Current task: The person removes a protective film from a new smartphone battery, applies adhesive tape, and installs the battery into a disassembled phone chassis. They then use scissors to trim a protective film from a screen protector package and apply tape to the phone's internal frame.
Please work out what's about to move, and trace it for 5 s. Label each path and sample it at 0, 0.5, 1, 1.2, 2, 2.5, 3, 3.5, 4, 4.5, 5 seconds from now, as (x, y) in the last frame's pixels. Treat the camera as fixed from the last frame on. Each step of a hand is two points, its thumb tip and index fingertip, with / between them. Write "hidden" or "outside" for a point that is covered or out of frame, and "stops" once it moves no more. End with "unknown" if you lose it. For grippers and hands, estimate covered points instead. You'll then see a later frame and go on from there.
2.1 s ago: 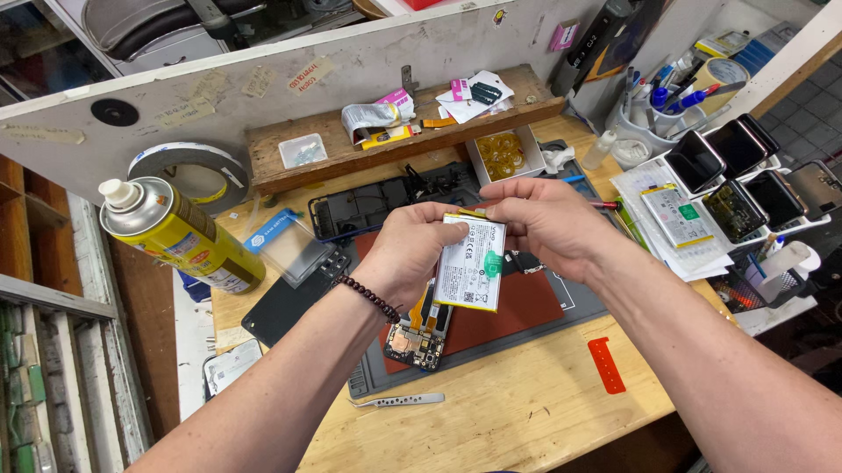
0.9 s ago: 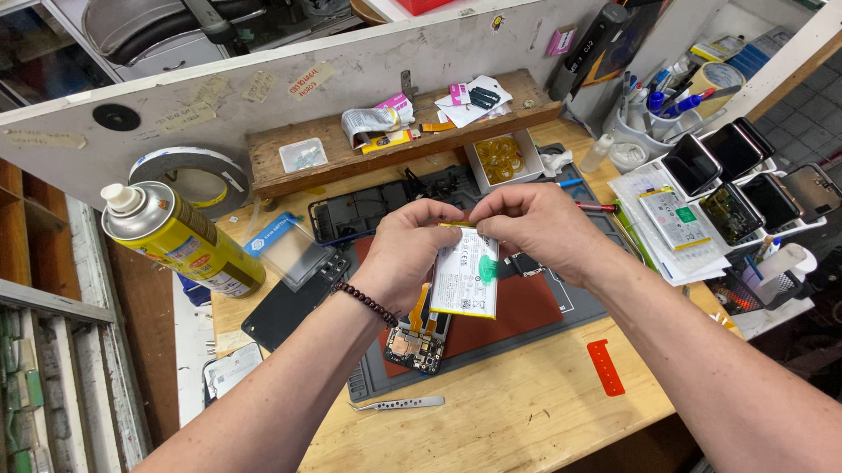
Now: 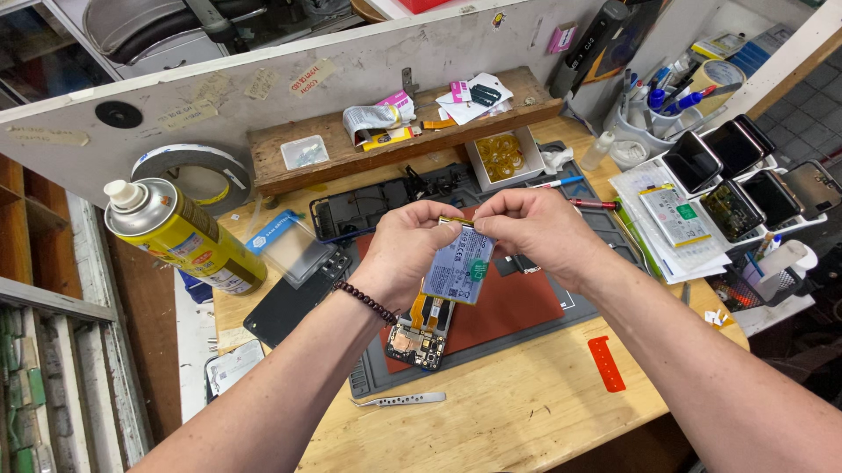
white phone battery with green sticker: (459, 263) (463, 265) (461, 259) (459, 261) (462, 256) (466, 254) (463, 259) (471, 253) (481, 260) (493, 272) (488, 283)
left hand: (460, 227)/(463, 220) (460, 224)/(461, 225) (460, 218)/(460, 218) (456, 218)/(457, 219) (452, 212)/(453, 217) (457, 210)/(459, 211) (455, 225)/(456, 223) (443, 217)/(451, 218) (459, 222)/(461, 223) (466, 236)/(467, 237) (428, 248)/(428, 248)
right hand: (478, 225)/(474, 227) (475, 227)/(471, 229) (472, 219)/(469, 224) (467, 220)/(464, 224) (473, 222)/(475, 206) (482, 214)/(480, 213) (473, 223)/(471, 223) (474, 230)/(467, 223) (475, 236)/(472, 240) (484, 222)/(478, 226) (478, 264)/(479, 257)

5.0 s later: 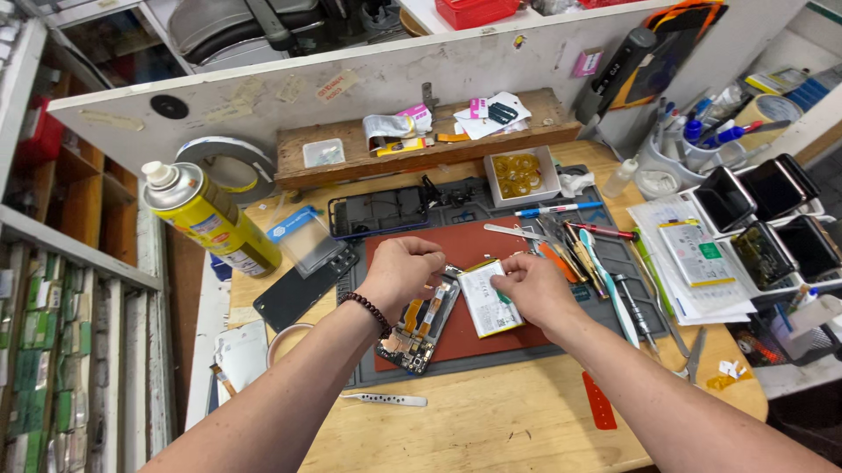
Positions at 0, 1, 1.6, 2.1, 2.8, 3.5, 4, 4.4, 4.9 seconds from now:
white phone battery with green sticker: (489, 298) (483, 297) (483, 297) (483, 297) (483, 297) (491, 300) (514, 251) (505, 240) (493, 248)
roll of amber tape: (292, 347) (348, 299) (468, 223) (454, 216) (472, 208) (410, 271) (436, 273) (433, 268) (423, 265)
left hand: (439, 258)/(441, 257) (340, 277)/(336, 276) (451, 203)/(473, 219) (474, 226)/(484, 237) (472, 217)/(477, 210) (426, 233)/(435, 235) (450, 230)/(455, 237) (456, 227)/(462, 233) (454, 233)/(462, 239)
right hand: (490, 280)/(492, 273) (500, 253)/(502, 253) (517, 208)/(505, 189) (514, 204)/(508, 180) (494, 195)/(498, 190) (485, 302)/(506, 276) (511, 223)/(494, 226) (499, 227)/(510, 205) (491, 240)/(500, 219)

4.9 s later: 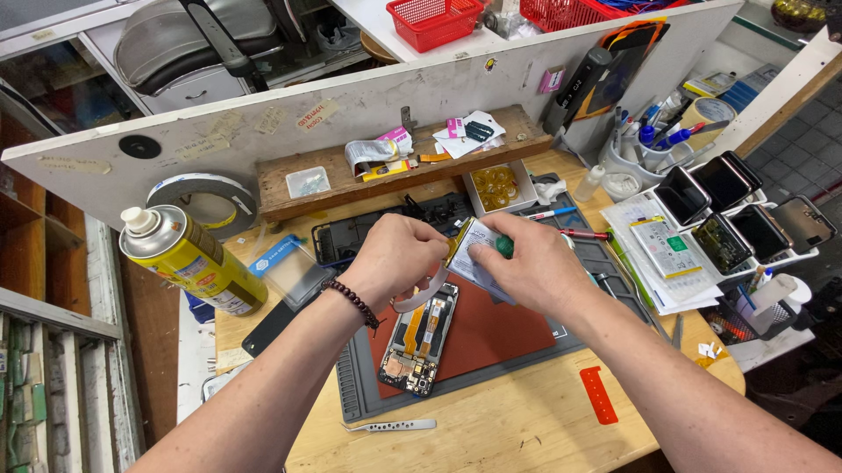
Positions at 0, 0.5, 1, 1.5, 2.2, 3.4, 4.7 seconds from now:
white phone battery with green sticker: (482, 260) (473, 257) (466, 262) (478, 272) (484, 300) (473, 285) (479, 294)
roll of amber tape: (420, 285) (415, 281) (416, 286) (411, 287) (437, 274) (412, 303) (423, 311)
left hand: (441, 249)/(448, 254) (441, 247)/(446, 255) (439, 242)/(442, 252) (432, 244)/(427, 255) (435, 221)/(440, 225) (441, 261)/(438, 256) (449, 272)/(435, 242)
right hand: (478, 252)/(483, 231) (472, 259)/(478, 239) (469, 269)/(471, 247) (472, 261)/(477, 242) (473, 265)/(459, 268) (466, 263)/(469, 255) (470, 260)/(466, 256)

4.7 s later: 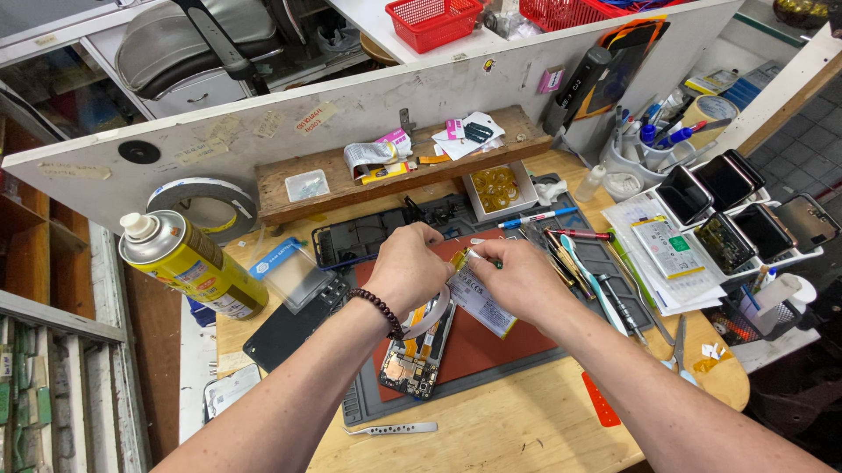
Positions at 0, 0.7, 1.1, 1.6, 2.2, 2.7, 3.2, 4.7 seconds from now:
white phone battery with green sticker: (480, 296) (483, 291) (483, 291) (482, 289) (492, 292) (497, 290) (506, 286) (520, 274)
roll of amber tape: (424, 313) (426, 308) (428, 306) (426, 305) (435, 308) (439, 301) (436, 300) (446, 306)
left hand: (450, 273)/(436, 244) (450, 265)/(441, 247) (457, 260)/(454, 252) (458, 256)/(454, 254) (465, 265)/(461, 260) (466, 262)/(451, 240) (463, 249)/(462, 246) (468, 272)/(468, 282)
right hand: (470, 261)/(467, 258) (469, 261)/(475, 268) (472, 259)/(475, 264) (472, 258)/(475, 262) (476, 256)/(482, 262) (481, 250)/(488, 270) (489, 243)/(497, 265) (508, 233)/(503, 249)

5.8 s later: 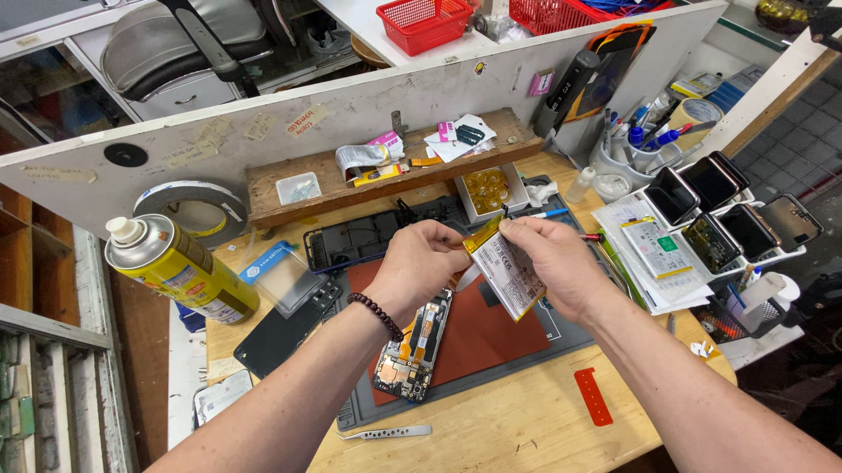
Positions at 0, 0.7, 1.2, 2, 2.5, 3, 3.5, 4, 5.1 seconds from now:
white phone battery with green sticker: (507, 269) (484, 266) (450, 269) (428, 272) (421, 274) (420, 275) (428, 283) (432, 286) (446, 307)
roll of amber tape: (464, 275) (480, 272) (493, 270) (489, 258) (488, 262) (490, 263) (494, 272) (498, 271) (504, 298)
left hand: (469, 256)/(463, 247) (465, 243)/(458, 228) (440, 235)/(453, 227) (426, 236)/(433, 235) (419, 242)/(427, 240) (417, 240)/(423, 240) (434, 249)/(431, 249) (437, 257)/(430, 247) (463, 272)/(445, 261)
right hand: (506, 226)/(498, 240) (502, 228)/(490, 234) (499, 232)/(487, 225) (490, 271)/(488, 267) (500, 277)/(500, 279) (504, 282)/(502, 282) (503, 284)/(501, 284) (507, 284)/(505, 289) (517, 304)/(513, 294)

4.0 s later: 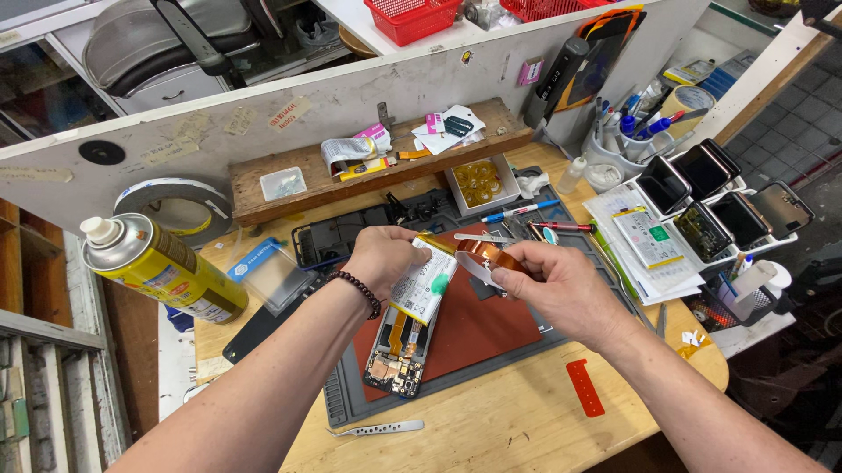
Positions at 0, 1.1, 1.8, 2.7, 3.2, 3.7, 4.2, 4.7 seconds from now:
white phone battery with green sticker: (425, 280) (439, 300) (443, 286) (440, 282) (444, 281) (442, 279) (453, 285) (462, 296)
roll of amber tape: (489, 264) (499, 290) (499, 282) (492, 276) (487, 256) (489, 254) (504, 256) (515, 264)
scissors with light blue handles: (662, 326) (662, 326) (662, 326) (675, 315) (525, 275) (545, 267) (529, 269) (529, 286)
left hand: (429, 251)/(422, 241) (456, 265)/(438, 254) (460, 253)/(450, 249) (454, 245)/(448, 252) (447, 247)/(460, 256) (445, 245)/(455, 252) (458, 251)/(473, 256) (463, 256)/(476, 262)
right hand: (498, 277)/(497, 282) (509, 297)/(506, 287) (614, 293)/(618, 290) (651, 325)/(654, 310) (526, 278)/(504, 299) (527, 282)/(508, 300) (513, 274)/(497, 291) (510, 292)/(500, 304)

